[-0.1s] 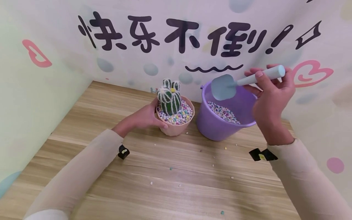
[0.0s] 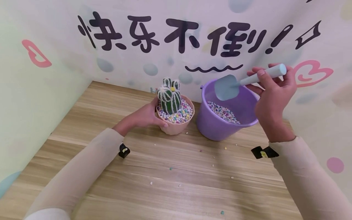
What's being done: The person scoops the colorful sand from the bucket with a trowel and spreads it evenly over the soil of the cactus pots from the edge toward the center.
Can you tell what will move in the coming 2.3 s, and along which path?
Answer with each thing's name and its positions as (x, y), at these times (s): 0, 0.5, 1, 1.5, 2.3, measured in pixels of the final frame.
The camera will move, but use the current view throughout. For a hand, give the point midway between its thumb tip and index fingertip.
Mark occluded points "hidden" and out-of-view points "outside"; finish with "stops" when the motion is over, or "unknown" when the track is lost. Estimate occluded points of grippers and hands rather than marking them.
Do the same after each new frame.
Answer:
light blue trowel: (244, 81) (247, 83) (239, 92) (234, 97) (233, 98)
pink pot with cactus: (174, 112) (175, 108) (176, 104) stops
left hand: (167, 109) (168, 105) (170, 101) unknown
right hand: (263, 68) (264, 66) (254, 73) (246, 77) (243, 81)

